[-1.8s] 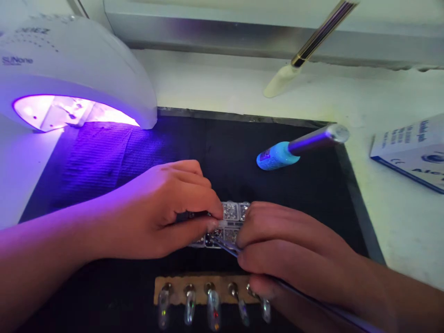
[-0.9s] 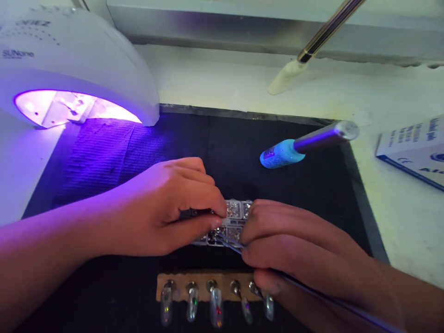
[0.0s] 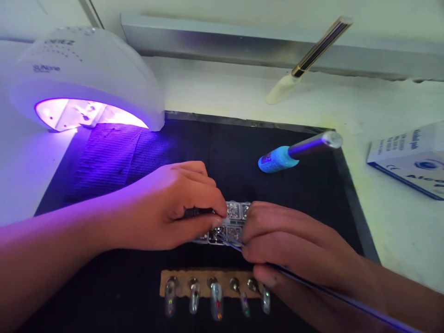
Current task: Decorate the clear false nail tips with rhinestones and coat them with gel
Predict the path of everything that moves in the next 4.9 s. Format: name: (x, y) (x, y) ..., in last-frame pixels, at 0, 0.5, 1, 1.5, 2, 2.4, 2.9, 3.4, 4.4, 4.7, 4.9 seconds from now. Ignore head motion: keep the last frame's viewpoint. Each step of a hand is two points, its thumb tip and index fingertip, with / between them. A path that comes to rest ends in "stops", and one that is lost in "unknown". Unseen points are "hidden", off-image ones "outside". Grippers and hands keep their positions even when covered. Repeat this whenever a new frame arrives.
clear rhinestone box: (221, 225) (220, 225) (217, 222) (209, 217) (205, 213) stops
left hand: (222, 217)/(219, 226) (222, 216)/(219, 225) (220, 218)/(222, 226) (215, 231)/(222, 219) (240, 327)/outside outside outside/(274, 329) (252, 330)/(266, 319) (249, 329)/(268, 322) (251, 330)/(270, 322) (253, 329)/(273, 322)
right hand: (255, 265)/(246, 270) (255, 265)/(249, 268) (329, 309)/(305, 307) unknown

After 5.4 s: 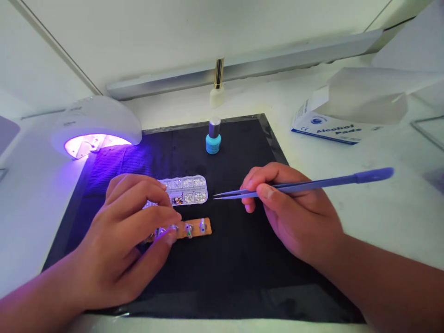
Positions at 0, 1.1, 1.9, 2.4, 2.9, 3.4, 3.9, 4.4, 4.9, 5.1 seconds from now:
blue-purple tweezers: (302, 186) (305, 192) hidden hidden (246, 167) (240, 175) (243, 182) (250, 182) (248, 186) (244, 184)
left hand: (164, 220)/(177, 223) (145, 171)/(141, 175) (144, 165)/(146, 156) (143, 165)/(147, 159) (154, 172)/(158, 177) (162, 185)/(166, 183) (161, 180)/(164, 185) (158, 178)/(164, 184) (164, 193)/(176, 193) (163, 191)/(175, 194)
right hand: (249, 184)/(250, 191) (252, 181)/(248, 176) unknown

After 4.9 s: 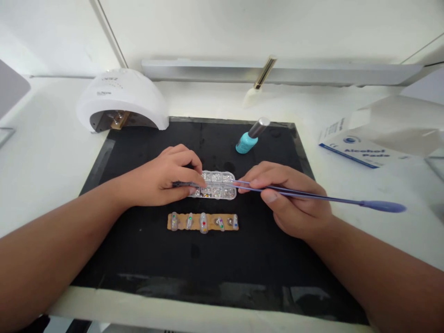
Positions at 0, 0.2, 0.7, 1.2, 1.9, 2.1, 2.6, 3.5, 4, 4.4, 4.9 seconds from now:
blue-purple tweezers: hidden hidden hidden hidden hidden hidden (319, 203) (280, 246) stops
clear rhinestone box: (206, 185) (205, 183) (216, 183) (210, 181) (210, 185) (211, 184) (206, 185) (204, 184) (203, 183) (208, 171) (194, 148)
turquoise gel polish bottle: (246, 142) (246, 142) (246, 142) (246, 142) (246, 142) (246, 142) (246, 142) (246, 142) (248, 141) (250, 139) (223, 173)
silver brush cap: (259, 128) (259, 128) (259, 128) (259, 128) (259, 128) (259, 128) (259, 128) (259, 128) (261, 126) (263, 125) (229, 160)
left hand: (191, 186)/(204, 189) (191, 184)/(203, 189) (196, 188)/(212, 192) (196, 196)/(209, 197) (195, 196)/(206, 200) (197, 195)/(206, 196) (195, 187)/(202, 179) (194, 168)/(198, 161) (194, 183)/(204, 164) (193, 185)/(204, 166) (182, 161)/(194, 136)
right hand: (259, 191)/(247, 188) (261, 191)/(247, 187) (270, 185)/(254, 183) (259, 194)/(249, 194) (260, 199)/(248, 197) (264, 203)/(256, 203) (301, 169)/(290, 174) (274, 138)/(277, 123) unknown

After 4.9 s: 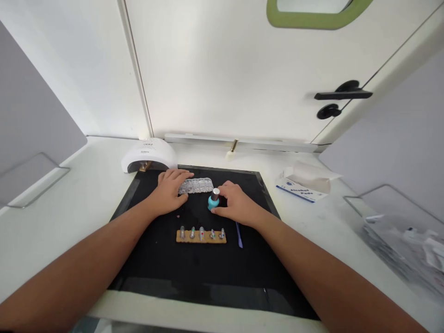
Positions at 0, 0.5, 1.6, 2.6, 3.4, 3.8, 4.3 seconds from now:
turquoise gel polish bottle: (213, 203) (209, 209) (206, 208) (207, 210) stops
silver brush cap: (216, 193) (212, 200) (213, 193) (220, 192) (231, 213) (230, 212) (230, 208)
left hand: (185, 195)/(193, 178) (201, 213)/(207, 202) (206, 216)/(208, 206) (204, 218)/(207, 210) (202, 221)/(205, 212) stops
right hand: (210, 203)/(210, 194) (215, 214)/(212, 206) (213, 193)/(214, 191) (217, 189)/(220, 188) (228, 217)/(229, 212) (226, 217)/(225, 213) (227, 212)/(228, 209)

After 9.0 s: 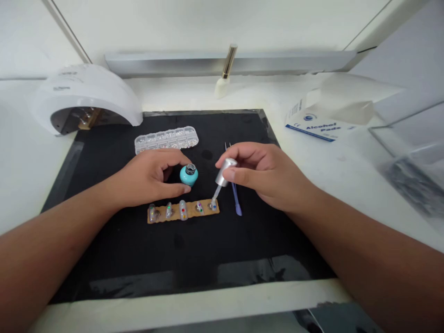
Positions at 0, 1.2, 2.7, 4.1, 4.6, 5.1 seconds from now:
silver brush cap: (225, 173) (229, 168) (226, 177) (226, 170) (226, 149) (207, 158)
right hand: (216, 175)/(218, 170) (219, 166)/(222, 163) (220, 175)/(220, 173) (217, 167)/(219, 165) (223, 150)/(220, 140) (198, 159)/(199, 154)

